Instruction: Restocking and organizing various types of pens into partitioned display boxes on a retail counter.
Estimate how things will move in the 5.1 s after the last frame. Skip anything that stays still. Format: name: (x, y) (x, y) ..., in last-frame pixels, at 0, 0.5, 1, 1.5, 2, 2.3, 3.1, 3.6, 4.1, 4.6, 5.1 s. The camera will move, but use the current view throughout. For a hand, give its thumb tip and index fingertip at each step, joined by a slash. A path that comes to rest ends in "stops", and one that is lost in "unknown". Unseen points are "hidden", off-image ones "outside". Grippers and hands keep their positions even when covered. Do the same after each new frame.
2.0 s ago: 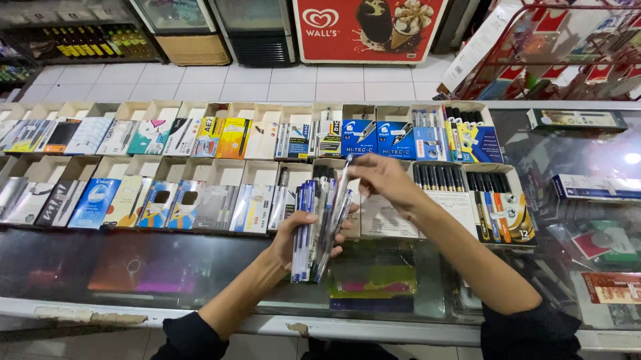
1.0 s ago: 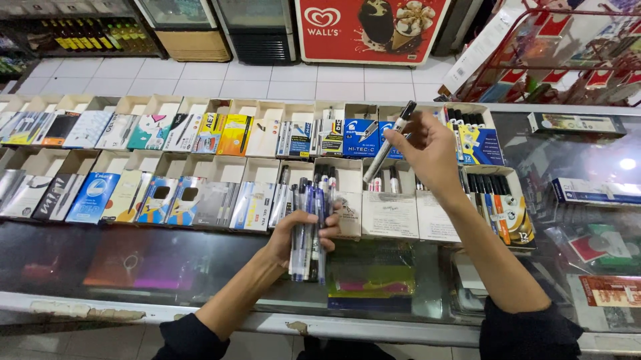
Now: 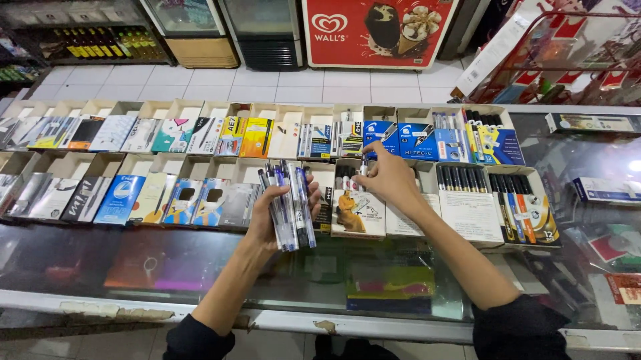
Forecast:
bunch of pens: (289, 206) (295, 213) (298, 214) (296, 211) (304, 216) (305, 216) (303, 215) (305, 216) (305, 215) (304, 220) (310, 222)
white marker with black cap: hidden hidden hidden (311, 220) (386, 131) (388, 127) (377, 155) (375, 167) (368, 176) hidden hidden
left hand: (287, 185)/(310, 176) (291, 193)/(322, 179) (291, 198)/(322, 179) (295, 199)/(318, 179) (302, 201)/(324, 185) (303, 204)/(326, 187) (300, 204)/(328, 187) (299, 204)/(328, 186) (299, 204)/(328, 185) (299, 207)/(335, 188) (303, 211)/(329, 204)
right hand: (356, 180)/(362, 156) (343, 175)/(346, 164) (321, 241)/(306, 232) (331, 247)/(322, 246) (403, 125)/(418, 108) (401, 116)/(399, 110) (369, 141)/(388, 116) (361, 165)/(376, 140) (360, 181)/(366, 161) (347, 176)/(349, 165) (313, 205)/(324, 186)

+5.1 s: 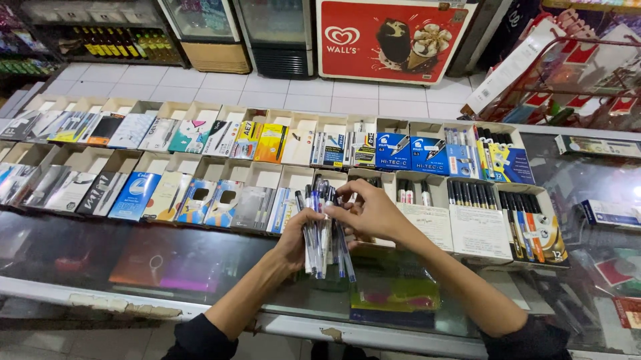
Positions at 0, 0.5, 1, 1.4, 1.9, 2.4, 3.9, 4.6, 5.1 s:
bunch of pens: (324, 230) (320, 231) (325, 232) (324, 232) (318, 231) (320, 231) (311, 215) stops
white marker with black cap: (327, 220) (345, 191) (349, 187) (372, 158) (392, 170) (388, 189) hidden hidden hidden
left hand: (318, 219)/(343, 213) (329, 213)/(348, 212) (335, 217)/(346, 221) (334, 213)/(347, 210) (328, 213)/(344, 199) (327, 214)/(342, 198) (322, 206)/(333, 194) (315, 200)/(322, 192) (311, 196)/(323, 188)
right hand: (329, 213)/(339, 195) (357, 176)/(357, 151) (353, 180)/(359, 142) (378, 155)/(392, 113) (392, 173)/(393, 137) (387, 185)/(385, 165) (320, 284)/(308, 264) (318, 244)/(315, 232) (329, 234)/(330, 233)

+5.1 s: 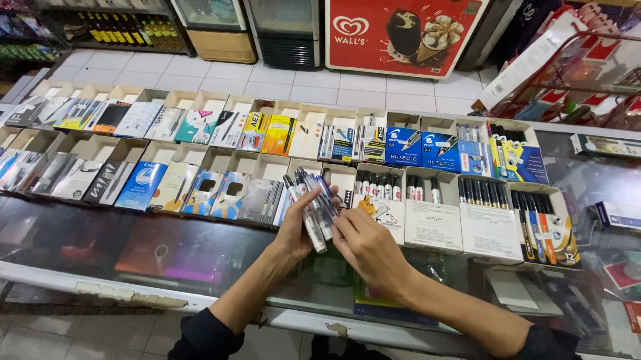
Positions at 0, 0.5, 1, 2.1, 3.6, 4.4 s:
bunch of pens: (314, 207) (327, 221) (334, 237) (337, 224) (329, 225) (386, 202)
white marker with black cap: hidden hidden (326, 237) (343, 208) (443, 172) (430, 185)
white marker with black cap: hidden hidden hidden (329, 224) (321, 224) (374, 201)
left hand: (318, 188)/(330, 181) (334, 216)/(343, 214) (352, 230)/(347, 221) (344, 210)/(353, 213) (340, 212)/(344, 201) (398, 191)/(403, 178)
right hand: (335, 228)/(337, 226) (332, 215)/(332, 201) (330, 213)/(337, 183) (344, 204)/(358, 171) (446, 162)/(463, 133) (425, 195)/(425, 174)

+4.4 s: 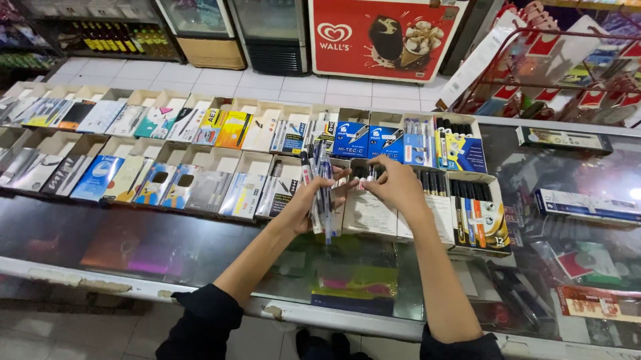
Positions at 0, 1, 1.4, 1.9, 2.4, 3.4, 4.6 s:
bunch of pens: (322, 193) (338, 228) (335, 225) (332, 224) (286, 192) (271, 195) (268, 218)
white marker with black cap: (311, 192) (335, 204) (334, 208) (348, 184) (388, 149) (317, 170) hidden
left hand: (332, 181)/(339, 169) (360, 221)/(353, 219) (361, 227)/(358, 230) (354, 221)/(348, 222) (301, 169)/(302, 165) (279, 173)/(290, 173) (262, 161)/(289, 184)
right hand: (366, 187)/(368, 167) (349, 180)/(347, 177) (357, 165)/(363, 172) (355, 170)/(364, 144) (401, 141)/(425, 131) (316, 161)/(326, 140) (269, 183)/(280, 155)

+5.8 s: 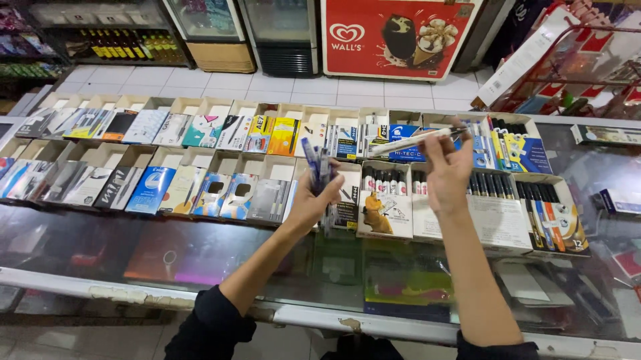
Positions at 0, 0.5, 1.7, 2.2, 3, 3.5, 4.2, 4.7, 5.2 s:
bunch of pens: (319, 176) (322, 184) (324, 176) (312, 172) (329, 187) (329, 187) (335, 186) (391, 189) (396, 191)
white marker with black cap: (417, 141) (421, 141) (417, 143) (423, 143) (411, 152) (431, 144) (482, 137) (456, 167) (446, 174)
left hand: (340, 179)/(341, 168) (346, 186)/(346, 174) (343, 176)/(342, 188) (327, 164)/(329, 175) (337, 175)/(343, 193) (339, 176)/(344, 193) (344, 177)/(350, 194) (399, 172)/(402, 186) (403, 173)/(409, 189)
right hand: (428, 137)/(452, 120) (431, 140)/(458, 124) (426, 140)/(457, 122) (430, 140)/(472, 121) (414, 144)/(447, 119) (436, 137)/(476, 117) (482, 131)/(516, 103) (458, 158)/(478, 128) (440, 181)/(446, 148)

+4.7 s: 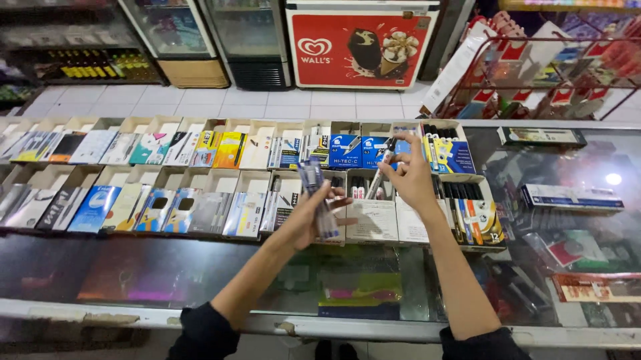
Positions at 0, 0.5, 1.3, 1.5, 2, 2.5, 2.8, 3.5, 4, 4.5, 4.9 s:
bunch of pens: (319, 198) (325, 199) (327, 200) (335, 205) (335, 207) (335, 206) (328, 203) (220, 191) stops
clear pen with black cap: hidden hidden hidden hidden hidden (353, 188) (348, 188) (318, 161) (275, 170) (272, 198) (269, 201)
left hand: (325, 181)/(330, 195) (331, 182)/(337, 197) (334, 186)/(344, 197) (347, 195)/(349, 208) (349, 213)/(345, 211) (342, 195)/(343, 208) (335, 190)/(337, 200) (224, 174)/(236, 188) (228, 184)/(236, 198) (227, 181)/(236, 193) (223, 182)/(245, 188)
right hand: (380, 166)/(396, 137) (368, 188)/(373, 157) (368, 189)/(365, 171) (357, 184)/(353, 159) (336, 199)/(340, 173) (354, 185)/(364, 160) (353, 185)/(368, 152) (321, 159)/(343, 131) (273, 169)/(283, 141) (270, 190)/(278, 168) (269, 189)/(275, 172)

